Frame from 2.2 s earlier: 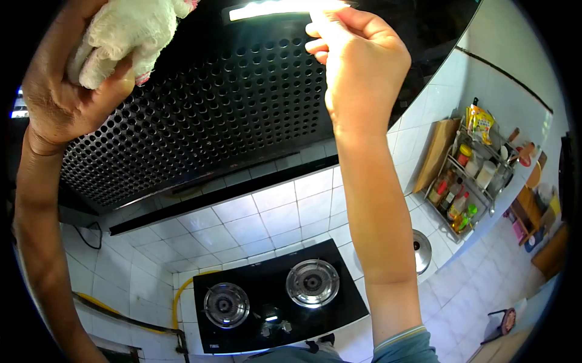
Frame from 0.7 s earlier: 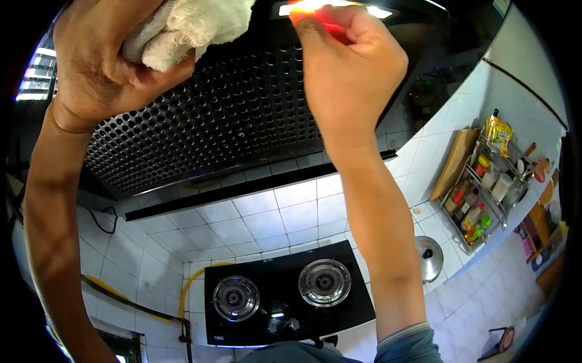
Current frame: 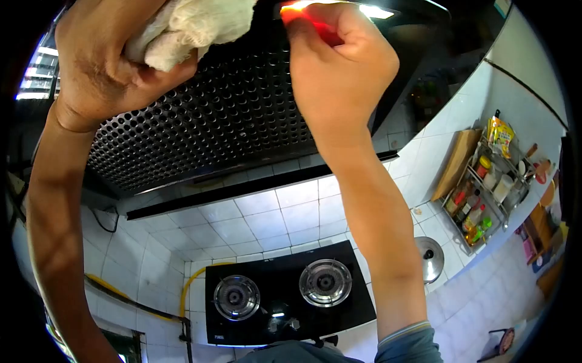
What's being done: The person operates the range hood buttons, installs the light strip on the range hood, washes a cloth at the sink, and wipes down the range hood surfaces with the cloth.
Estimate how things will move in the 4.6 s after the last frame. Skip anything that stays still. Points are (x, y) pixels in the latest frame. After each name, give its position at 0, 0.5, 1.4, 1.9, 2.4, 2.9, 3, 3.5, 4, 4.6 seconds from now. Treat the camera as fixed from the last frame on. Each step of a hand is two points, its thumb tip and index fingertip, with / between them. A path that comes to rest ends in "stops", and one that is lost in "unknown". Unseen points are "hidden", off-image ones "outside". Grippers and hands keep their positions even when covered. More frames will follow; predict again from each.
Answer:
white cloth with pink trim: (193, 25) (190, 26) (180, 34) (181, 32) (180, 35) (184, 36) (185, 37) (186, 37) stops
left hand: (209, 32)/outside (194, 39)/outside (171, 52)/outside (169, 54)/outside (177, 53)/outside (188, 52)/outside stops
right hand: (303, 12)/(314, 17) (366, 19)/(373, 25) (382, 19)/(385, 26) (378, 27)/(376, 24) (357, 24)/(354, 19) (326, 17)/(325, 19) (317, 15)/(317, 21) (304, 13)/(307, 17) (329, 16)/(337, 26) (305, 16)/(313, 18)

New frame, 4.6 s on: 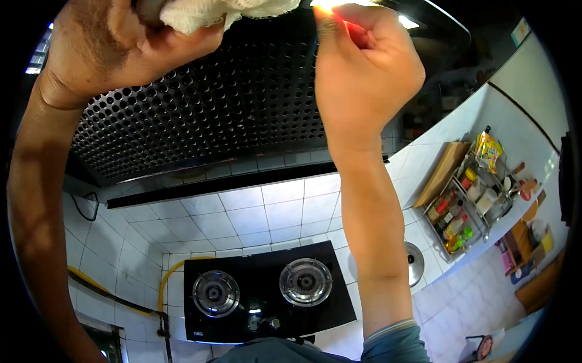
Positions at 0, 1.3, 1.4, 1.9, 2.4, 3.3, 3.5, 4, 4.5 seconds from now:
white cloth with pink trim: (214, 10) (208, 5) (208, 7) (190, 3) (188, 3) (227, 4) (130, 139) (62, 167) (63, 167)
left hand: (203, 29)/outside (206, 24)/outside (198, 25)/outside (181, 30)/outside (161, 29)/outside (206, 14)/outside (128, 143)/(118, 105) (65, 171)/(52, 157) (67, 168)/(54, 162)
right hand: (334, 11)/(343, 15) (387, 31)/(388, 32) (393, 33)/(396, 36) (416, 36)/(418, 39) (419, 33)/(424, 42) (342, 13)/(352, 19) (275, 15)/(287, 14) (65, 95)/(66, 100) (67, 92)/(67, 102)

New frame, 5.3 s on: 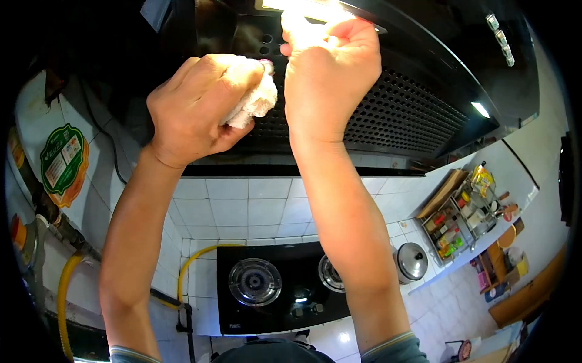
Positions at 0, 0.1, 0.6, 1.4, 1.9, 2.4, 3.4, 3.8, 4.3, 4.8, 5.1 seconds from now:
left hand: (248, 96)/(258, 70) (245, 98)/(258, 70) (240, 99)/(256, 73) (244, 98)/(255, 76) (246, 102)/(253, 68) (242, 96)/(254, 76) (243, 98)/(254, 75) (241, 98)/(257, 73) (239, 94)/(257, 74) (234, 100)/(252, 72) (240, 100)/(255, 72)
right hand: (304, 14)/(326, 31) (296, 17)/(320, 30) (277, 14)/(307, 27) (275, 4)/(288, 27) (273, 9)/(280, 13) (280, 33)/(265, 4) (277, 52)/outside (311, 48)/(288, 13) (373, 70)/(372, 40) (380, 75)/(355, 25) (385, 71)/(357, 12)

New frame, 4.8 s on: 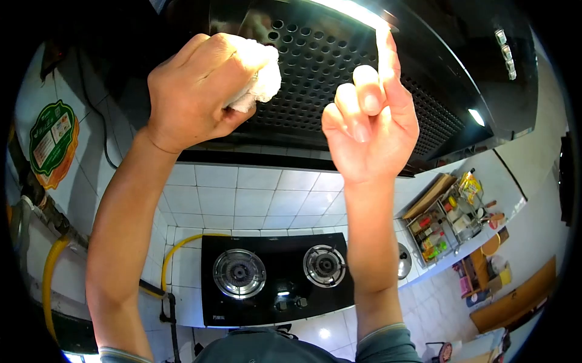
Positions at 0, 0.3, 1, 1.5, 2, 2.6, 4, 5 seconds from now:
left hand: (238, 83)/(261, 55) (244, 83)/(264, 56) (253, 75)/(268, 57) (247, 82)/(267, 55) stops
right hand: (391, 72)/(369, 22) (396, 69)/(374, 10) (332, 39)/outside (309, 49)/(334, 17) outside/(328, 26) (310, 1)/(328, 25) (349, 19)/(362, 45) (329, 8)/(346, 38)

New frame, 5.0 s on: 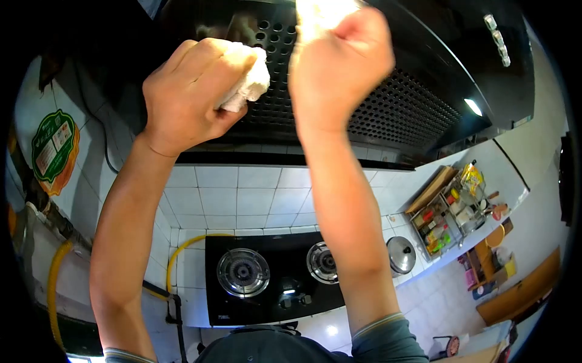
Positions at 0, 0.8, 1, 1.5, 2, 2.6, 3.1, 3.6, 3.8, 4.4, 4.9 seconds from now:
white cloth with pink trim: (248, 79) (245, 78) (246, 79) (245, 76) (256, 92) (245, 121) (294, 144) (287, 145) (280, 149) (281, 164) (297, 171)
left hand: (239, 85)/(256, 54) (228, 90)/(251, 58) (228, 86)/(249, 56) (228, 88)/(250, 55) (243, 103)/(263, 65) (240, 121)/(247, 69) (282, 142)/(294, 93) (278, 146)/(286, 97) (268, 148)/(282, 100) (274, 163)/(278, 109) (292, 173)/(293, 119)
right hand: (312, 6)/(329, 34) (347, 18)/(363, 38) (360, 20)/(377, 56) (365, 32)/(379, 50) (309, 100)/(307, 95) (400, 140)/(428, 93) (456, 71)/(499, 33) (474, 83)/(510, 54) (459, 71)/(500, 33) (463, 101)/(502, 68) (476, 92)/(510, 67)

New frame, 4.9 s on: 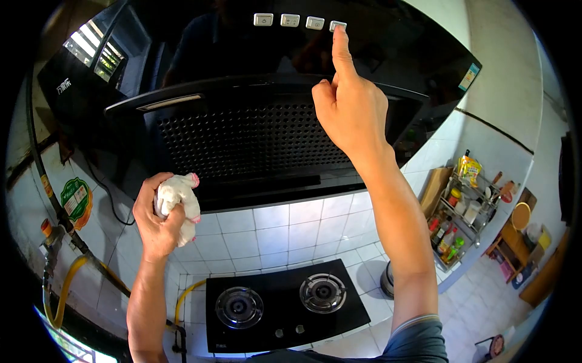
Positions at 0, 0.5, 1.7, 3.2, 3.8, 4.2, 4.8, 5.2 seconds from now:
white cloth with pink trim: (178, 203) (193, 207) (230, 73) (66, 135) (48, 86) (52, 94) (81, 75) (228, 24)
left hand: (174, 204)/(171, 175) (191, 205)/(185, 176) (170, 250)/(168, 237) (47, 144)/(41, 144) (41, 92)/(36, 84) (52, 91)/(37, 82) (82, 81)/(62, 64) (215, 28)/outside
right hand: (325, 83)/(344, 28) (268, 174)/(292, 108) (218, 88)/(215, 56) (75, 102)/(73, 91) (55, 95)/(43, 70) (56, 101)/(48, 83) (97, 97)/(85, 66) (241, 51)/(241, 14)

